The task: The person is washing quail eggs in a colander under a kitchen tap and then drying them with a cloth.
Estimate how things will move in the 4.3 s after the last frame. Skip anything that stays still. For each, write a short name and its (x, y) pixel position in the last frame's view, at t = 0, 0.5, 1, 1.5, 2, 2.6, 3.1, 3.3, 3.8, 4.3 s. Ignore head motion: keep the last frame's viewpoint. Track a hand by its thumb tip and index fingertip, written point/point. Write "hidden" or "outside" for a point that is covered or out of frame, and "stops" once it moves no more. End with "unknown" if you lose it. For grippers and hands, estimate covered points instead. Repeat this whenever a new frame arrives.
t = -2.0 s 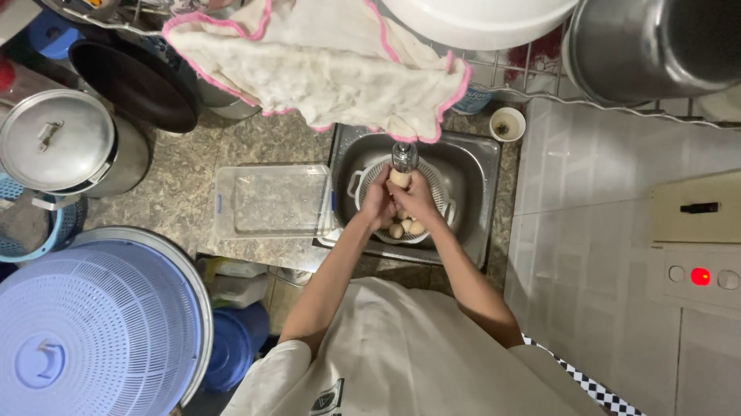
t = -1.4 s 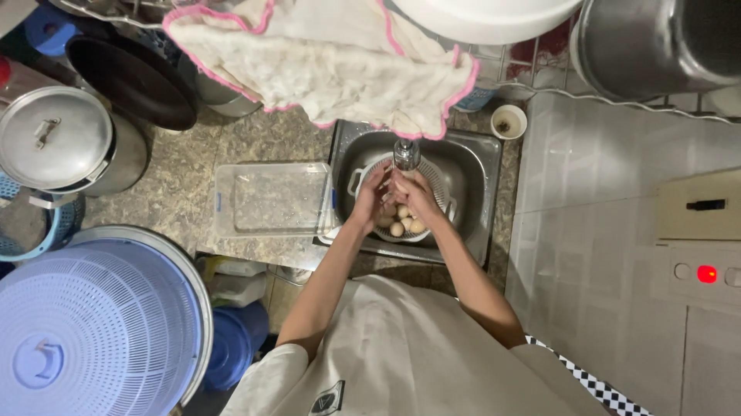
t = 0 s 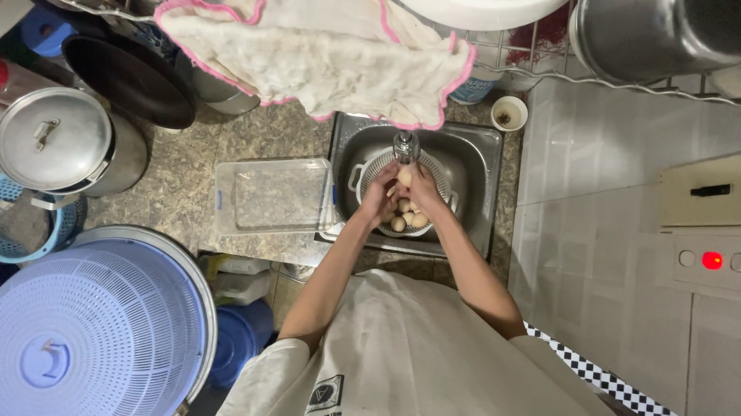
left hand: (393, 171)/(400, 161) (408, 181)/(401, 157) (410, 172)/(395, 151) (398, 156)/(407, 163) (403, 161)/(417, 166) (412, 182)/(391, 136) (393, 181)/(400, 170) (392, 169)/(407, 165) (407, 172)/(417, 174) (412, 185)/(399, 168)
right hand: (412, 161)/(402, 165) (415, 158)/(399, 160) (414, 162)/(405, 156) (446, 168)/(431, 165) (429, 170)/(419, 162) (415, 166)/(404, 170) (411, 162)/(407, 165) (397, 170)/(397, 167) (420, 173)/(414, 171) (415, 180)/(418, 168)

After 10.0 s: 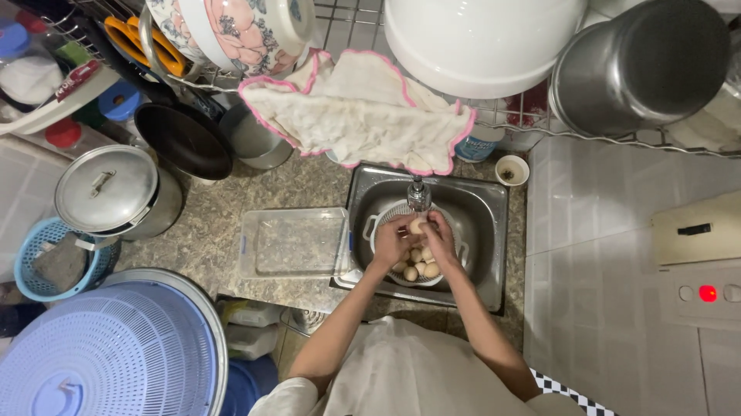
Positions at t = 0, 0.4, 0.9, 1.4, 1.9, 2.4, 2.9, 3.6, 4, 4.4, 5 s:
pale beige egg: (418, 225) (417, 224) (416, 222) (413, 220) (414, 219) (408, 217) (400, 214) (413, 216) (424, 222) (419, 214) (405, 217)
left hand: (422, 237)/(418, 215) (423, 236)/(416, 213) (423, 232)/(414, 213) (419, 229)/(411, 210) (419, 230)/(413, 211) (402, 212)/(410, 206) (413, 212)/(413, 209) (421, 211)/(423, 207) (385, 209)/(385, 204) (391, 218)/(405, 220) (390, 213)/(413, 222)
right hand: (423, 224)/(421, 217) (425, 222)/(422, 218) (426, 218)/(421, 213) (419, 219)/(415, 213) (420, 217)/(417, 211) (434, 206)/(425, 204) (432, 212)/(424, 210) (428, 216)/(421, 215) (412, 219)/(415, 211) (419, 201)/(412, 205) (399, 224)/(396, 208)

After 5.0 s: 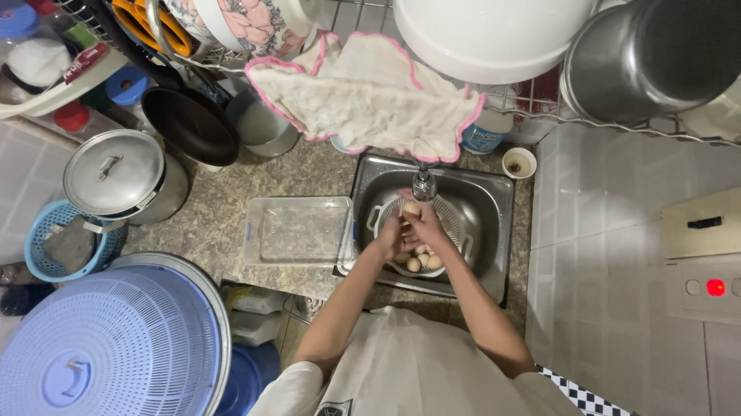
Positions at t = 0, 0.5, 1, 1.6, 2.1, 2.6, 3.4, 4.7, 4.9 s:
left hand: (395, 205)/(418, 215) (424, 217)/(425, 214) (403, 226)/(390, 218) (416, 260)/(406, 238) (396, 257)/(391, 245) (396, 258)/(395, 248) (410, 252)/(415, 249) (300, 222)/(309, 224) (339, 241)/(342, 244)
right hand: (404, 216)/(402, 200) (422, 230)/(415, 206) (483, 198)/(470, 196) (422, 251)/(418, 252) (418, 259)/(424, 249) (420, 260)/(420, 245) (442, 260)/(436, 255) (441, 230)/(440, 225) (450, 238)/(467, 236)

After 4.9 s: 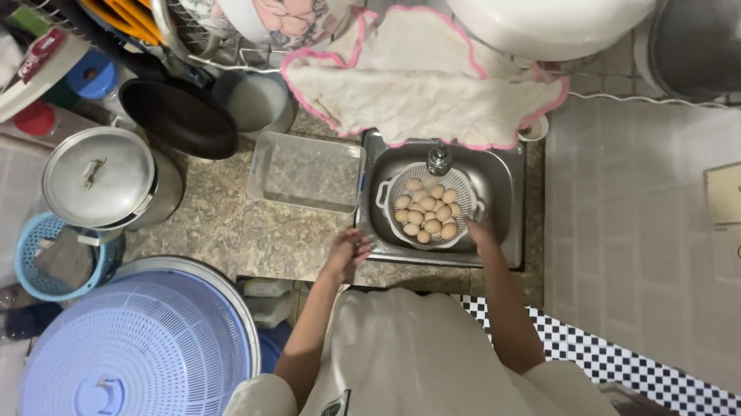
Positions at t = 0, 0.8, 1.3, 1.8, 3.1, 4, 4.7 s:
white plastic colander of eggs: (431, 206) (438, 187) (432, 189) (442, 209) stops
left hand: (354, 229)/(357, 233) (362, 219)/(367, 217) (362, 209)/(367, 205) (369, 212)/(374, 207) (412, 208)/(425, 194) (386, 220)/(388, 211) (386, 219)/(388, 211)
right hand: (464, 212)/(480, 207) (461, 197)/(477, 198) (460, 209)/(465, 208) (464, 188)/(469, 183) (461, 232)/(455, 226) (428, 100)/(432, 85) (446, 96)/(448, 61)

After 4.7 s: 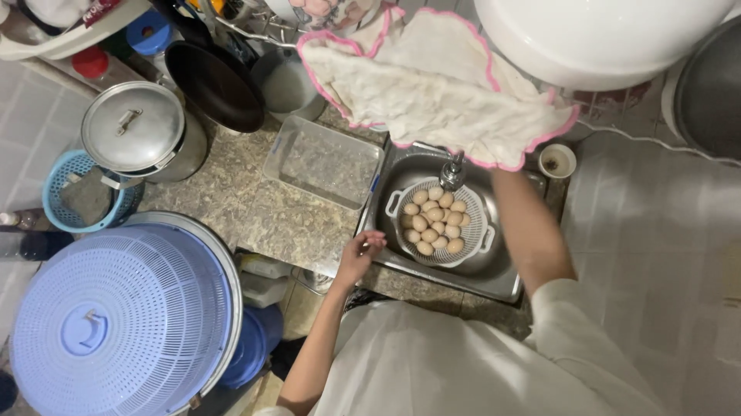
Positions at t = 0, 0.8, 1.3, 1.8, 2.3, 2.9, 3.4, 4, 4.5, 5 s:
clear rectangular plastic container: (324, 163) (324, 163) (332, 193) (345, 214) (347, 194) (342, 242) (350, 243) (358, 270) (339, 263) (291, 251)
left hand: (378, 242)/(382, 234) (411, 260)/(418, 257) (340, 214)/(321, 220) (324, 255)/(316, 235) (345, 223)/(322, 202) (345, 233)/(344, 228) (343, 215)/(343, 199) (354, 264)/(349, 248) (342, 261)/(328, 238) (294, 255)/(282, 248)
right hand: (453, 135)/(460, 103) (483, 252)/(480, 243) (474, 260)/(494, 249) (462, 266)/(486, 250) (413, 231)/(412, 215) (426, 230)/(424, 211) (444, 223)/(446, 198) (428, 249)/(430, 231) (412, 269)/(412, 285) (389, 282)/(379, 280)

